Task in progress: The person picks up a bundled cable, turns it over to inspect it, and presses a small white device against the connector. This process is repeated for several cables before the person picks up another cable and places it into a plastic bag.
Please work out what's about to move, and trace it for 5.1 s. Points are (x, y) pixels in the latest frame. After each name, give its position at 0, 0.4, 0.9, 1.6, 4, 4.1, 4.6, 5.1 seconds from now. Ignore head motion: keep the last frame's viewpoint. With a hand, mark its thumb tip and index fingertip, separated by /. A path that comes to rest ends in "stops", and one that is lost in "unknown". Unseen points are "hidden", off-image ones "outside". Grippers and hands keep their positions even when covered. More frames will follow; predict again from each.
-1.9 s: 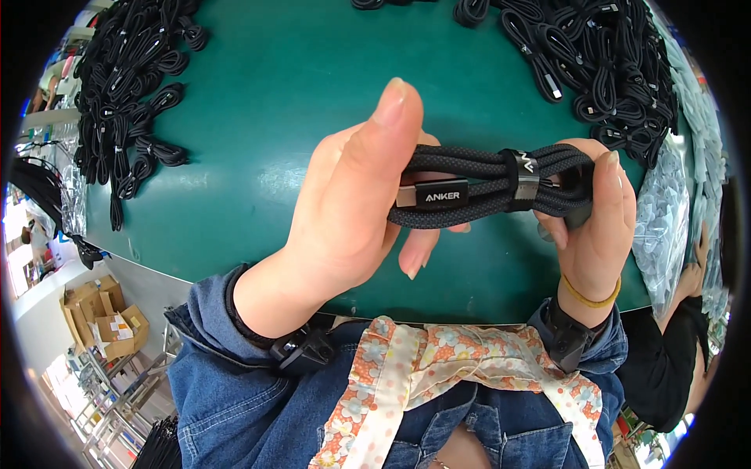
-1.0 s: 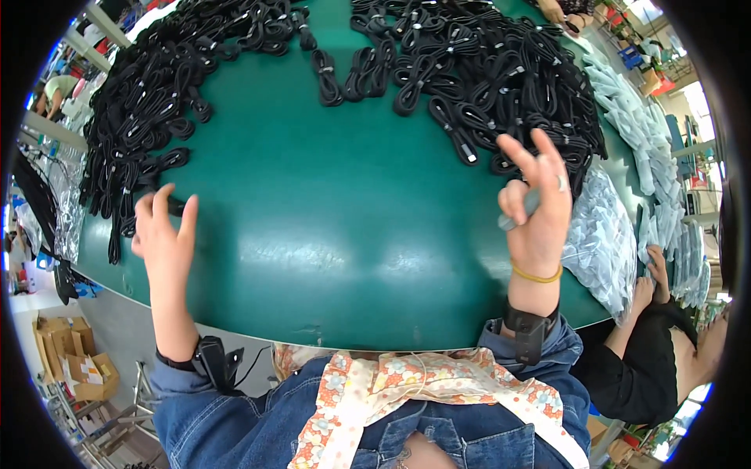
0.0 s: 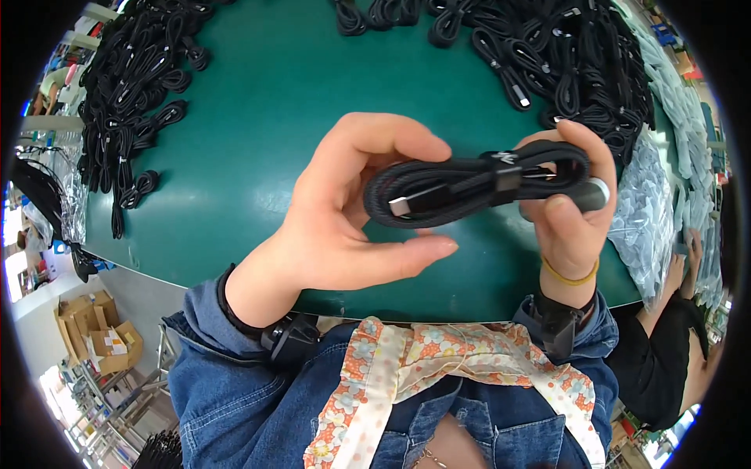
bundled black cable: (475, 184) (460, 183) (459, 172) (463, 171) hidden hidden hidden hidden
bundled black cable: hidden hidden hidden hidden hidden (308, 145) (389, 180) (399, 164)
small white and grey device: (590, 196) (573, 186) (574, 185) (579, 189) (449, 155) (436, 178) (428, 201) (450, 196)
left hand: (441, 249)/(436, 158) (436, 241)/(424, 140) (438, 223)/(425, 130) (396, 146)/(433, 137) (151, 92)/(168, 81) (234, 121)/(285, 102) (326, 158)/(373, 122) (378, 168)/(361, 109)
right hand: (543, 212)/(550, 120) (543, 196)/(537, 122) (545, 191)/(536, 122) (551, 197)/(547, 124) (437, 170)/(437, 143) (418, 202)/(419, 149) (415, 229)/(415, 179) (430, 217)/(436, 170)

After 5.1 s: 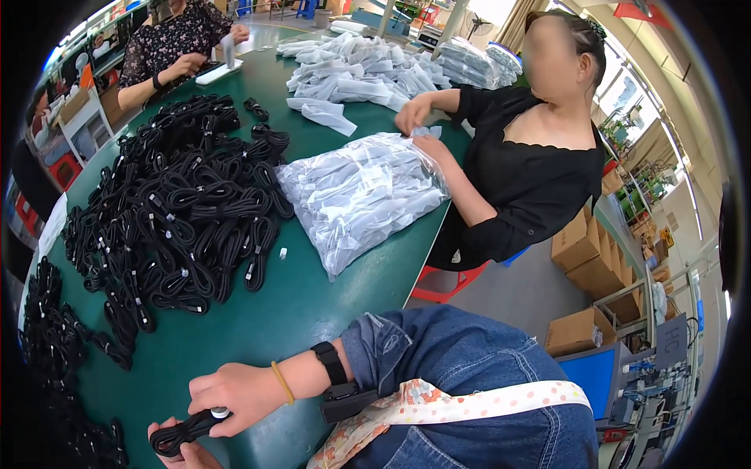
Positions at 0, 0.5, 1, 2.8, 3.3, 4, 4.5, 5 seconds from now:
bundled black cable: outside outside outside outside outside (184, 426) (182, 450) (176, 457)
small white and grey device: (219, 413) (219, 418) hidden (239, 338) (195, 365) (226, 384) (226, 398) (226, 399)
left hand: (181, 444)/(159, 424) (178, 443)/(171, 430) (189, 453)/(167, 439) outside unknown
right hand: (224, 431)/(201, 412) (236, 445)/(199, 417) (247, 428)/(198, 394) (195, 296)/(188, 284) (190, 380)/(186, 375) (226, 417)/(181, 385) (237, 429)/(191, 394) (233, 420)/(191, 388)

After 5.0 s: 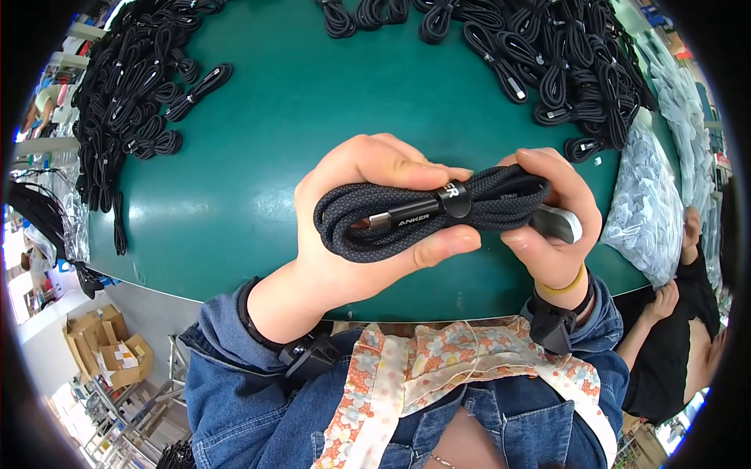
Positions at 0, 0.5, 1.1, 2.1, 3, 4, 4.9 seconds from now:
bundled black cable: (336, 16) (336, 16) (336, 16) outside (288, 74) (292, 102) (341, 166)
small white and grey device: (556, 224) (551, 228) (646, 124) hidden (569, 216) (543, 225) (502, 213)
pile of bundled black cables: (557, 59) (557, 59) (557, 59) (534, 3) (515, 6) stops
left hand: (467, 251)/(434, 182) (462, 245)/(427, 179) (360, 127)/(377, 103) (438, 26)/outside (299, 120)/(298, 103) outside (366, 197)/(367, 167)
right hand: (496, 235)/(517, 152) (491, 245)/(513, 167) (631, 112)/(653, 96) (569, 105)/(629, 91) (554, 201)/(577, 174) (537, 215)/(542, 212) (497, 221)/(504, 185)

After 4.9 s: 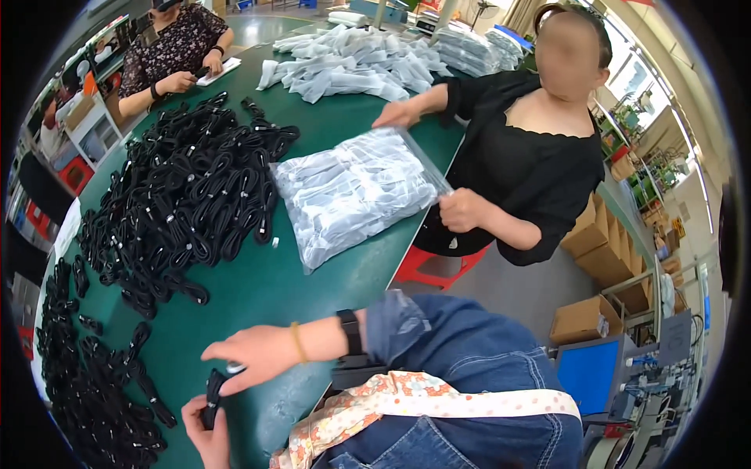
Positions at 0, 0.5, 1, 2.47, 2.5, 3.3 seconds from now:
bundled black cable: (214, 399) (223, 358) (241, 371) (198, 426) (191, 425) (218, 388)
small white and grey device: (235, 368) (225, 347) (219, 360) (218, 372) (218, 370) (230, 370)
left hand: (211, 411)/(195, 402) (202, 401)/(172, 377) (212, 420)/(180, 407) (184, 429)/(180, 414) (185, 427)/(179, 413) (191, 404)/(181, 385)
right hand: (232, 376)/(224, 357) (220, 370)/(190, 344) (224, 379)/(186, 345) (210, 391)/(200, 381) (210, 389)/(200, 379) (218, 381)/(200, 370)

